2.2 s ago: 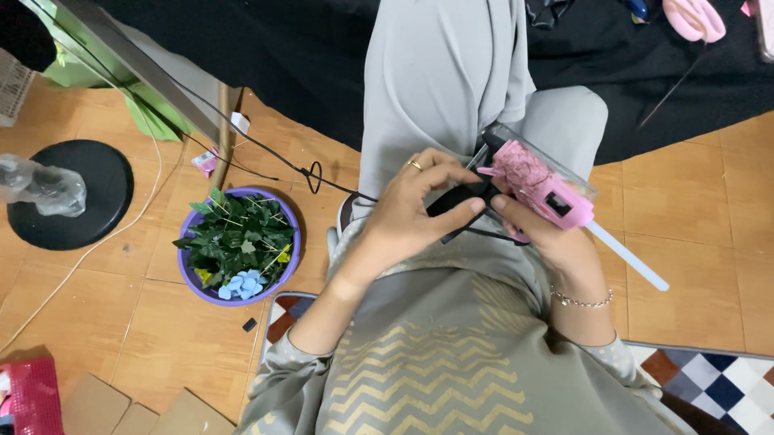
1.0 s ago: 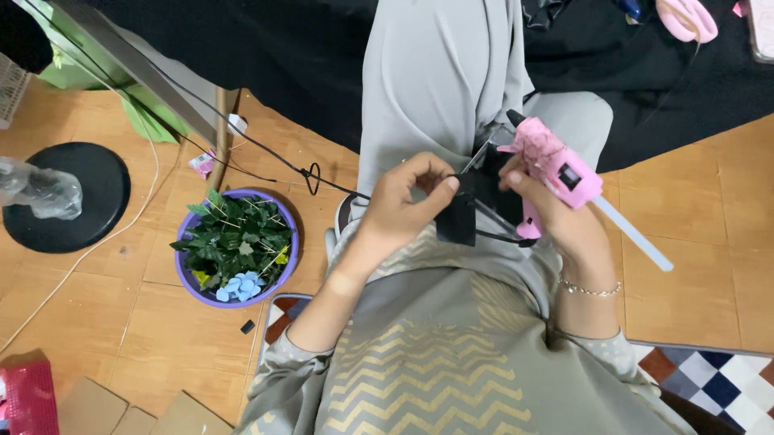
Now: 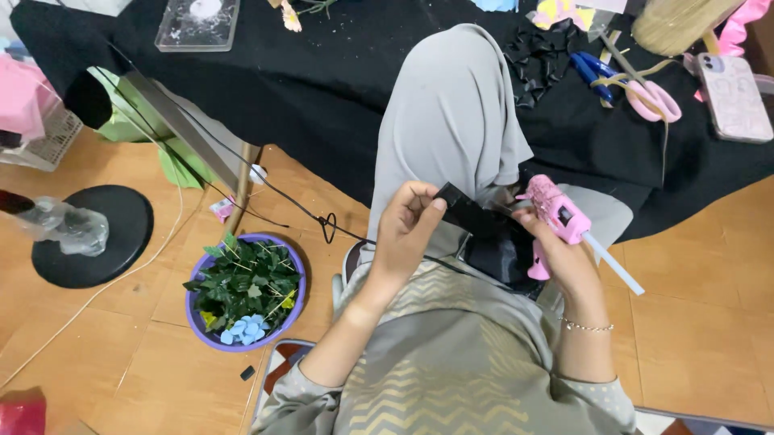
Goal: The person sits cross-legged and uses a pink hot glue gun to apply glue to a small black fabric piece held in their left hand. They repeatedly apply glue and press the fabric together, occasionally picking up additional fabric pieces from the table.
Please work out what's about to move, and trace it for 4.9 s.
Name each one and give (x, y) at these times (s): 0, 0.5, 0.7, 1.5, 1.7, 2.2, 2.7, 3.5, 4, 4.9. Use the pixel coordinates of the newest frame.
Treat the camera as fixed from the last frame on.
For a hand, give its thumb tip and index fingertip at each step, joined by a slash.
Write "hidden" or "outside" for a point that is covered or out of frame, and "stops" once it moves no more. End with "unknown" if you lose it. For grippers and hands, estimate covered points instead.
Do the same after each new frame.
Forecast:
pink hot glue gun: (555, 213) (583, 233) (601, 207) (602, 221) (581, 227) (591, 235) (577, 262) (575, 271) (568, 271) (600, 245)
small black fabric piece: (466, 210) (468, 161) (455, 154) (502, 196) (519, 216) (530, 227) (520, 226) (520, 232) (518, 229) (518, 241)
left hand: (439, 198)/(440, 194) (442, 160)/(436, 173) (423, 160)/(419, 158) (475, 211)/(475, 208) (495, 230)/(497, 227) (502, 246)/(496, 239) (498, 248)/(509, 226) (504, 256)/(518, 228) (502, 255)/(514, 226) (500, 257)/(512, 230)
right hand: (516, 211)/(522, 208) (562, 205)/(564, 192) (557, 207)/(552, 204) (555, 228)/(552, 209) (531, 234)/(519, 230) (535, 229)/(540, 225) (529, 233)/(537, 235) (531, 232)/(532, 233) (528, 240)/(529, 232) (539, 240)/(552, 223)

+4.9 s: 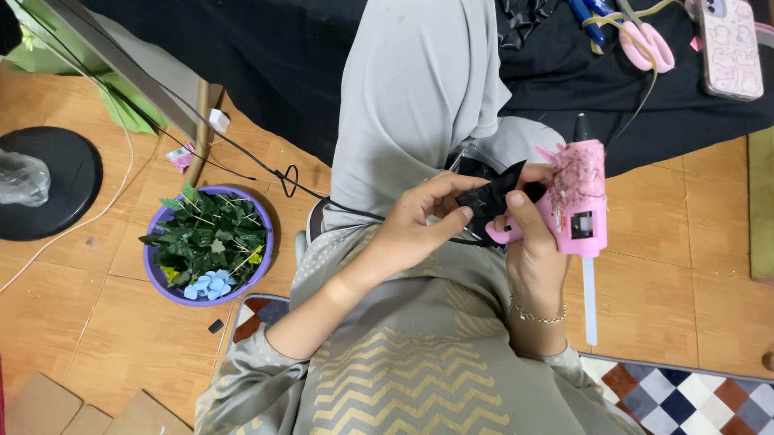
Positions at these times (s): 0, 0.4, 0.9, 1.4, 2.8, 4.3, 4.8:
pink hot glue gun: (577, 201) (572, 214) (530, 228) (567, 225) (540, 207) (535, 209) (530, 207)
small black fabric piece: (491, 195) (486, 201) (482, 198) (472, 201) (460, 198) stops
left hand: (470, 211)/(485, 182) (470, 211)/(486, 184) (482, 212)/(487, 190) (479, 200)/(482, 192) (470, 197)/(475, 192) (468, 193)/(472, 191) (466, 191)/(469, 188)
right hand: (513, 194)/(528, 176) (508, 192)/(516, 189) (498, 190)/(502, 189) (503, 206)/(506, 188) (486, 206)/(488, 197) (481, 207)/(484, 200) (473, 206)/(481, 195)

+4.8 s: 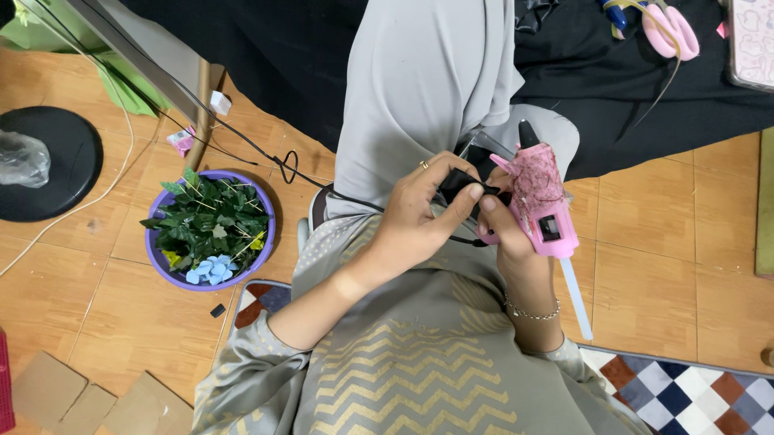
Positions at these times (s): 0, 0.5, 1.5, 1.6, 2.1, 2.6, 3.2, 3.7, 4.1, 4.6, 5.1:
pink hot glue gun: (541, 201) (556, 195) (552, 187) (551, 184) (518, 190) (515, 190) (512, 188) (511, 186) (509, 185) (527, 178) (524, 188)
small black fabric piece: (463, 186) (478, 196) (438, 163) (432, 162) (428, 160) (425, 159) (425, 159) (426, 160) (427, 159) (428, 160) (423, 163)
left hand: (476, 183)/(479, 180) (492, 210)/(492, 177) (447, 166)/(442, 155) (441, 161)/(435, 150) (435, 158)/(427, 160) (434, 158)/(426, 157) (437, 159)/(431, 153) (439, 159)/(432, 153) (439, 159)/(432, 153) (441, 158)/(440, 151) (432, 165)/(434, 156)
right hand: (481, 198)/(489, 186) (503, 187)/(501, 183) (502, 219)/(486, 193) (503, 216)/(486, 188) (483, 207)/(512, 190) (479, 204)/(508, 194) (478, 204)/(510, 191) (481, 206)/(501, 192) (487, 210)/(481, 192) (500, 204)/(499, 177) (493, 212)/(514, 191)

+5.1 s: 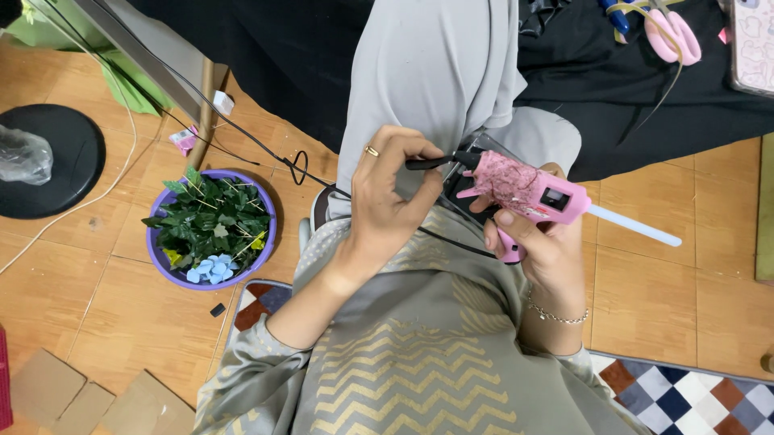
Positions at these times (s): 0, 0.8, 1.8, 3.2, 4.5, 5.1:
pink hot glue gun: (527, 190) (517, 194) (534, 190) (535, 185) outside (678, 191)
small black fabric piece: (427, 163) (424, 170) (429, 159) (425, 155) outside (751, 72)
left hand: (436, 165)/(438, 156) (432, 167)/(431, 163) (434, 160)/(432, 154) (431, 156)/(428, 151) outside (715, 57)/(734, 18)
right hand: (496, 213)/(517, 192) (487, 216)/(506, 196) (504, 211)/(529, 190) (507, 205)/(535, 187) outside (624, 208)/(621, 177)

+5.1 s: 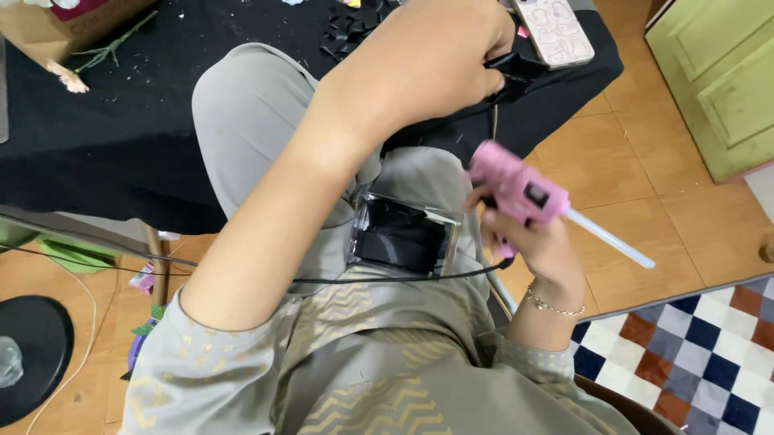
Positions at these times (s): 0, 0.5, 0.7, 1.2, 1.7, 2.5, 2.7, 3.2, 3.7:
pink hot glue gun: (518, 185) (509, 201) (558, 238) (575, 226) (559, 180) (546, 188) (559, 182) (549, 178) (542, 176)
small black fabric piece: (516, 75) (508, 104) (493, 110) (491, 123) (487, 121) (440, 64) (387, 15) (370, 14) (370, 14)
left hand: (475, 81)/(453, 60) (451, 98)/(445, 82) (445, 101)/(436, 91) (440, 116)/(436, 96) (437, 114)/(431, 102) (411, 80)/(411, 59) (379, 61)/(370, 30) (323, 26)/(328, 26) (328, 49)/(332, 17)
right hand: (483, 216)/(473, 190) (484, 230)/(478, 207) (534, 257)/(491, 239) (545, 251)/(503, 219) (525, 206)/(501, 169) (520, 207)/(501, 189) (532, 199)/(518, 191) (520, 197)/(510, 201) (514, 197)/(508, 196)

